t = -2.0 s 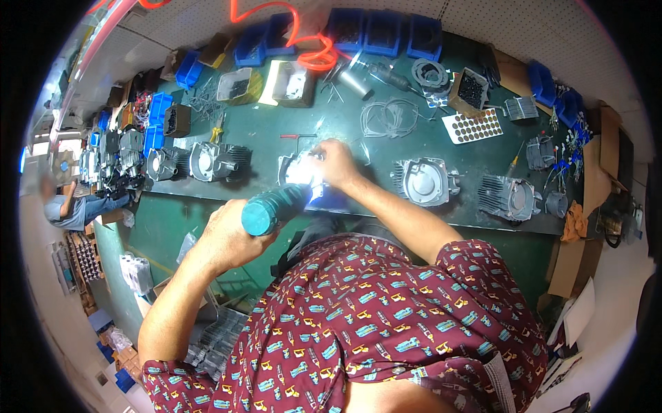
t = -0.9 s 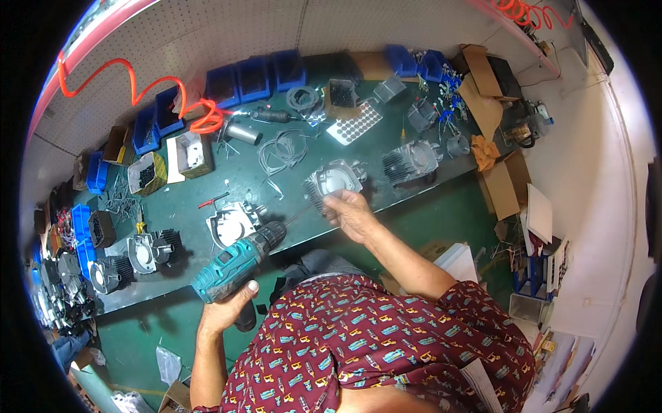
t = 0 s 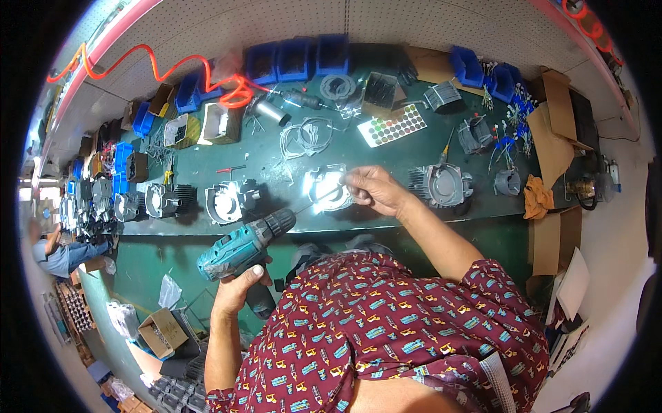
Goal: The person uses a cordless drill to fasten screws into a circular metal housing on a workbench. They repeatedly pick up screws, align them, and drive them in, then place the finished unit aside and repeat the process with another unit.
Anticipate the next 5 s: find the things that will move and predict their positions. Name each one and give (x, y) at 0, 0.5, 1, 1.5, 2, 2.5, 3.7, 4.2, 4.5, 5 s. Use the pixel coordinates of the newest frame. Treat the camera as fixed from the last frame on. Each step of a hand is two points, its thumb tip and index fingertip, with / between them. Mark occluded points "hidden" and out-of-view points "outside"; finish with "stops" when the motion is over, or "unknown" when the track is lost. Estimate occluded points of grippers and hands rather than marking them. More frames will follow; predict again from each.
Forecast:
teal cordless drill: (241, 249) (251, 240) (258, 225) (309, 154) (302, 183) (311, 184) (339, 165) (293, 146) (266, 151) (303, 158)
left hand: (260, 271)/(261, 255) (272, 258)/(269, 244) (276, 246)/(275, 229) (295, 188)/(293, 168) (287, 203)/(281, 193) (291, 201)/(286, 186) (305, 180)/(303, 167) (289, 180)/(296, 157) (278, 186)/(275, 185) (290, 190)/(297, 168)
right hand: (348, 178)/(345, 184) (342, 169)/(347, 157) (342, 179)/(338, 165) (339, 179)/(333, 167) (339, 177)/(334, 164) (339, 177)/(331, 164) (340, 176)/(331, 167) (340, 173)/(334, 166) stops

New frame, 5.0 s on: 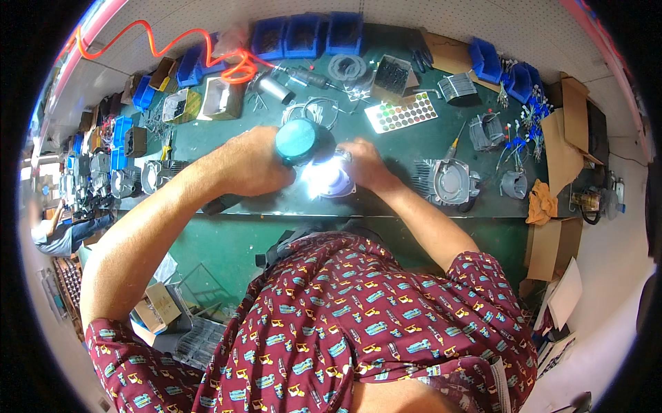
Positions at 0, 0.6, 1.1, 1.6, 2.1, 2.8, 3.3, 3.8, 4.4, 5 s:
teal cordless drill: (301, 142) (251, 170) (247, 207) (259, 221) (300, 198) (305, 190) (234, 245) (214, 271) (191, 239) (235, 237)
left hand: (285, 177)/(294, 153) (271, 201)/(275, 173) (266, 233)/(268, 221) (275, 246)/(275, 232) (294, 220)/(291, 210) (306, 223)/(305, 202) (256, 262)/(251, 245) (233, 282)/(228, 274) (208, 254)/(206, 240) (262, 257)/(259, 236)
right hand: (344, 162)/(339, 151) (343, 164)/(338, 149) (338, 162)/(339, 150) (340, 160)/(340, 149) (339, 158)/(339, 148) (338, 158)/(339, 148) (338, 137)/(345, 139) (274, 152)/(273, 149) (263, 135)/(265, 130) (348, 133)/(346, 133)

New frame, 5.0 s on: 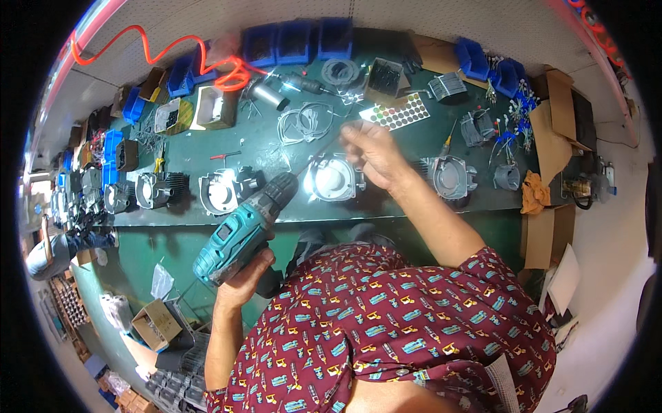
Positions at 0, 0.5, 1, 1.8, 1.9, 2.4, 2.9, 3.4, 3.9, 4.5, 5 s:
teal cordless drill: (240, 237) (234, 251) (245, 254) (294, 265) (291, 261) (266, 186) (273, 185) (241, 210) (254, 191) (329, 147) (316, 149)
left hand: (269, 256)/(264, 235) (265, 270)/(261, 251) (270, 267)/(264, 251) (291, 276)/(276, 260) (287, 271)/(275, 256) (268, 213)/(268, 194) (272, 218)/(274, 193) (271, 234)/(266, 225) (279, 210)/(276, 213) (313, 180)/(308, 167) (306, 189)/(301, 170)
right hand: (347, 130)/(345, 131) (340, 139)/(336, 141) (335, 137)/(337, 134) (326, 162)/(327, 153) (326, 163)/(325, 154) (329, 161)/(323, 154) (327, 156)/(325, 148) (364, 138)/(357, 132) (347, 142)/(339, 140) (331, 150)/(327, 145) (338, 144)/(332, 141)

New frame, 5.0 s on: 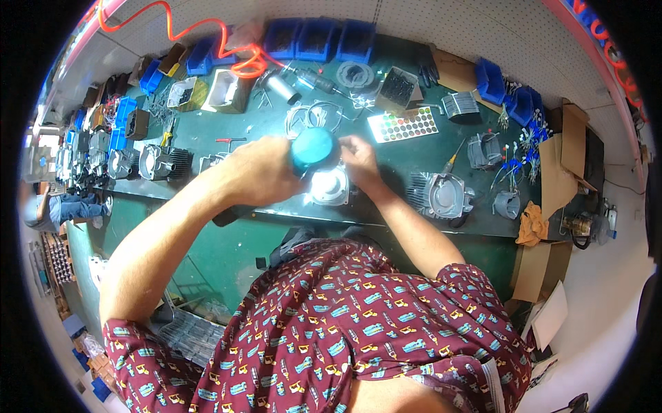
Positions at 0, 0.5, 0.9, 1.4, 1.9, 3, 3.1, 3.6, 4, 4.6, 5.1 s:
teal cordless drill: (313, 151) (239, 195) (242, 200) (233, 204) (238, 210) (301, 148) (299, 149) (237, 203) (243, 210) (238, 214) (237, 232)
left hand: (297, 188)/(296, 169) (263, 221)/(262, 200) (266, 221)/(265, 207) (253, 226)/(255, 211) (255, 230)/(255, 219) (291, 185)/(293, 162) (291, 185)/(295, 163) (260, 228)/(257, 212) (265, 230)/(265, 216) (258, 235)/(258, 220) (251, 256)/(252, 235)
right hand: (340, 148)/(335, 144) (360, 145)/(359, 138) (357, 142)/(353, 139) (352, 148)/(348, 144) (344, 161)/(347, 149) (336, 167)/(332, 153) (335, 167)/(333, 152) (366, 151)/(361, 146) (358, 146)/(347, 147) (354, 151)/(342, 150) (336, 172)/(334, 154)

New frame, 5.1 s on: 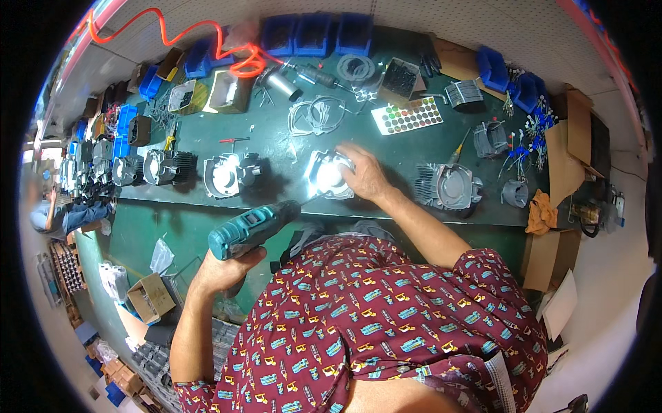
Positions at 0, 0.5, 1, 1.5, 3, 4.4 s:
teal cordless drill: (246, 231) (296, 222) (315, 218) (214, 216) (164, 227) (312, 194)
left hand: (261, 254)/(261, 233) (285, 244)/(277, 228) (304, 247)/(287, 237) (236, 233)/(225, 213) (170, 232)/(172, 225) (321, 223)/(326, 212)
right hand: (343, 166)/(340, 148) (347, 161)/(337, 150) (345, 161)/(334, 149) (317, 134)/(315, 117) (252, 99)/(254, 98) (439, 207)/(434, 206)

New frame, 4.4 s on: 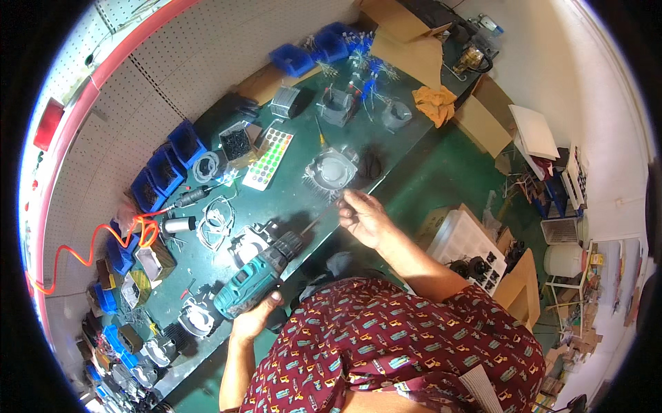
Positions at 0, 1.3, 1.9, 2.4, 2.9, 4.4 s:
teal cordless drill: (253, 281) (281, 250) (276, 237) (290, 158) (289, 155) (259, 193)
left hand: (277, 293)/(276, 282) (307, 255)/(300, 248) (302, 241)/(301, 244) (304, 178)/(296, 166) (303, 176)/(292, 165) (286, 206)/(283, 211)
right hand: (349, 193)/(346, 196) (332, 152)/(331, 149) (333, 169)/(329, 158) (332, 170)/(326, 159) stops

